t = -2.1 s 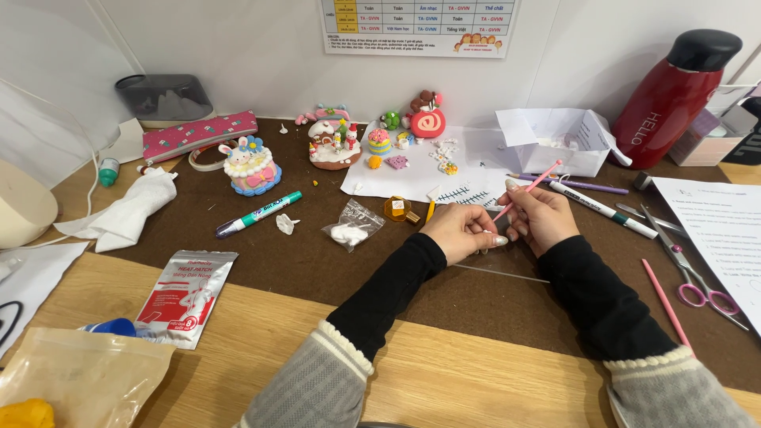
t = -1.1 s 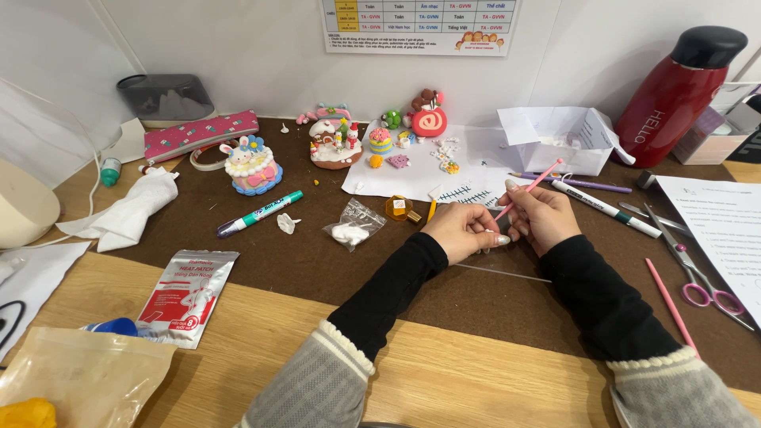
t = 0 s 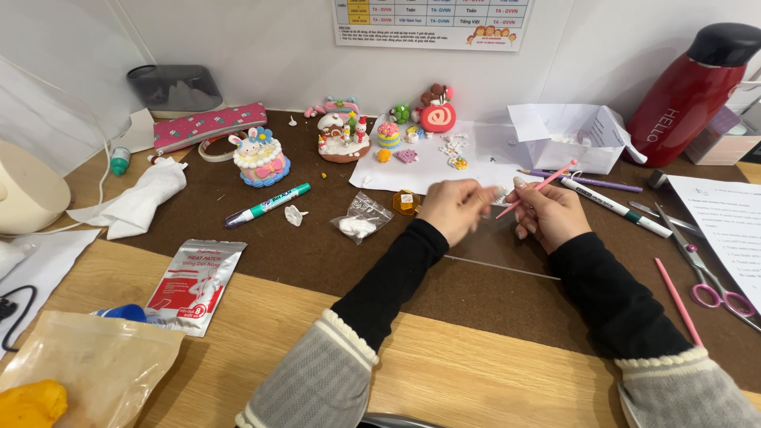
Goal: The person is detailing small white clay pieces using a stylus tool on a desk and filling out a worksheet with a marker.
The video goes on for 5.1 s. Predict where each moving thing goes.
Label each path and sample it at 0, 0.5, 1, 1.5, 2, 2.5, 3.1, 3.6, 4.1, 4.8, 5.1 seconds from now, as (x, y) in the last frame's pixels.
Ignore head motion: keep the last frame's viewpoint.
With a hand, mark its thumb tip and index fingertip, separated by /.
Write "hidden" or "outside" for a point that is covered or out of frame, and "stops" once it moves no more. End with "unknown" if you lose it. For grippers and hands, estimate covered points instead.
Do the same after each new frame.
pink stylus tool: (536, 189) (563, 177) (550, 208) (536, 213) (507, 207) (497, 200) hidden hidden hidden hidden hidden
small plastic bag of white clay: (360, 220) (360, 220) (360, 220) (360, 220) (364, 206) (393, 199) (490, 203) (469, 217) (478, 214) (481, 218) (484, 207)
left hand: (496, 186)/(485, 213) (478, 201)/(488, 195) (343, 164)/(348, 164) (583, 93)/(605, 73) (389, 217)/(368, 192) (403, 214)/(389, 186) (502, 186)/(479, 207) (490, 183)/(482, 217) (481, 181)/(480, 209) (482, 197)/(483, 216) (473, 194)/(459, 206)
right hand: (514, 182)/(509, 199) (547, 187)/(556, 213) (540, 207)/(572, 236) (527, 215)/(534, 230) (521, 216)/(531, 197) (484, 190)/(485, 191) (495, 186)/(490, 198) (478, 194)/(470, 207) (486, 191)/(483, 205) (478, 185)/(484, 214) (493, 197)/(499, 210)

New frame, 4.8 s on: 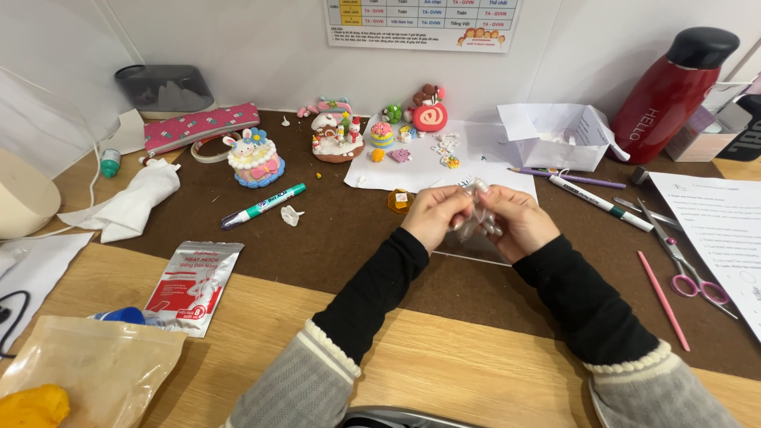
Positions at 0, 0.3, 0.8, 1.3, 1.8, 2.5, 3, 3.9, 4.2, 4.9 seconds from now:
small plastic bag of white clay: (473, 216) (476, 206) (478, 202) (487, 196) (497, 186) (466, 200) (471, 188) (467, 205) (463, 208) (457, 211)
small striped clay cake with pink top: (382, 134) (382, 134) (382, 134) (382, 134) (407, 125) (433, 170) (456, 213) hidden hidden (457, 193)
yellow sculpting tool with white tips: hidden hidden (421, 198) hidden hidden (317, 206) stops
left hand: (475, 196)/(476, 214) (466, 194)/(453, 205) (411, 217)/(415, 201) (371, 176)/(364, 148) (403, 143)/(410, 116) (448, 188)/(450, 178) (454, 191)/(448, 175) (456, 192)/(462, 191) (466, 194)/(468, 195) (457, 206)/(471, 181)
right hand: (471, 185)/(477, 213) (484, 196)/(491, 208) (496, 194)/(504, 211) (504, 192)/(512, 207) (514, 181)/(523, 197) (487, 190)/(486, 174) (480, 202)/(476, 188) (471, 206)/(470, 196) (472, 201)/(470, 206) (469, 214)/(476, 210)

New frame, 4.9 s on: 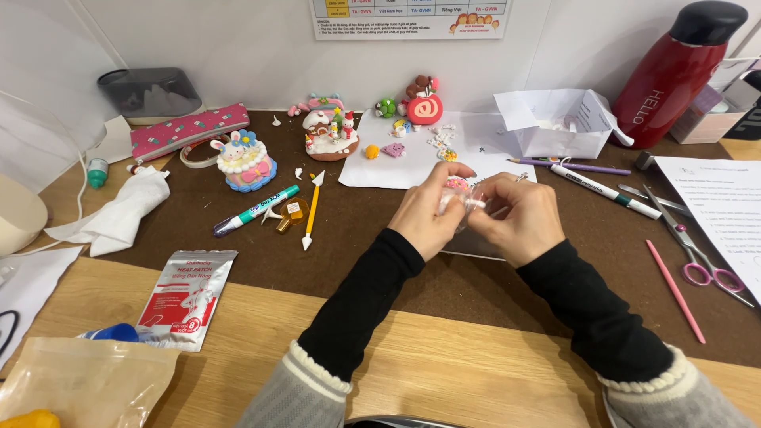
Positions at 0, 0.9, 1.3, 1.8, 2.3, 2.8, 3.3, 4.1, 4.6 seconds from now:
small plastic bag of white clay: (458, 208) (450, 197) (444, 187) (453, 198) (444, 186) (447, 184) (456, 195) (456, 205) (456, 220)
small pinch of white clay: hidden hidden (476, 185) (469, 188) (513, 210) (504, 238) stops
left hand: (457, 203)/(470, 176) (469, 192)/(469, 175) (457, 180)/(457, 166) (462, 186)/(464, 170) (427, 165)/(441, 157) (426, 161)/(442, 160) (443, 165)/(465, 163) (446, 168)/(450, 178) (461, 179)/(462, 187)
right hand: (470, 210)/(477, 206) (475, 201)/(471, 187) (488, 190)/(486, 183) (481, 198)/(475, 193) (515, 216)/(494, 193) (512, 190)/(496, 179) (461, 200)/(456, 184) (482, 196)/(482, 198) (474, 207)/(472, 207)

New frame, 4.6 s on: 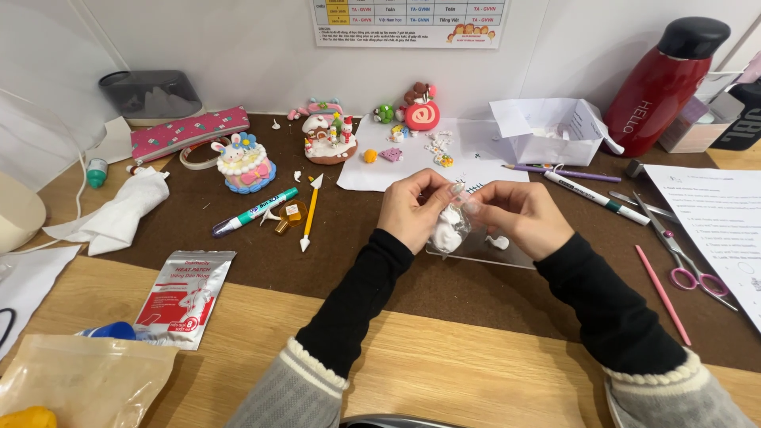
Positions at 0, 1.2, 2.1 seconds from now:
small plastic bag of white clay: (451, 225) hidden (344, 225)
small striped clay cake with pink top: (453, 198) (453, 198) (436, 213)
small pinch of white clay: (498, 243) (498, 243) (478, 228)
left hand: (456, 185)/(457, 193) (376, 203)/(370, 197) (435, 204)/(435, 170)
right hand: (468, 212)/(467, 212) (519, 223)/(545, 214) (475, 238)/(483, 228)

